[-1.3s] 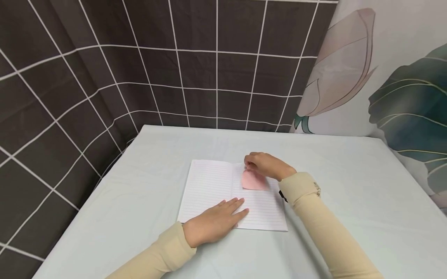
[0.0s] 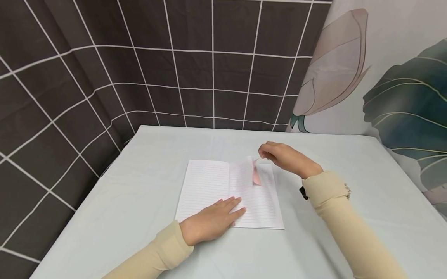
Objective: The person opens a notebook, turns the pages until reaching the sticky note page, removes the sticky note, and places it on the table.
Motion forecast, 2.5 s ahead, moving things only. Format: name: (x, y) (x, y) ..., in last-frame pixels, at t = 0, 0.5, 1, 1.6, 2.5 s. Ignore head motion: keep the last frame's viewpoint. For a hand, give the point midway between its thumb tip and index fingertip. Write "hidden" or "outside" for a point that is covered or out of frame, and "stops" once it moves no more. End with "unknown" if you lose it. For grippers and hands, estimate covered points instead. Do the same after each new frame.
pink sticky note: (256, 175) (274, 173) (291, 179) (296, 179) hidden
right hand: (266, 158) (280, 156) (295, 164) (305, 165) unknown

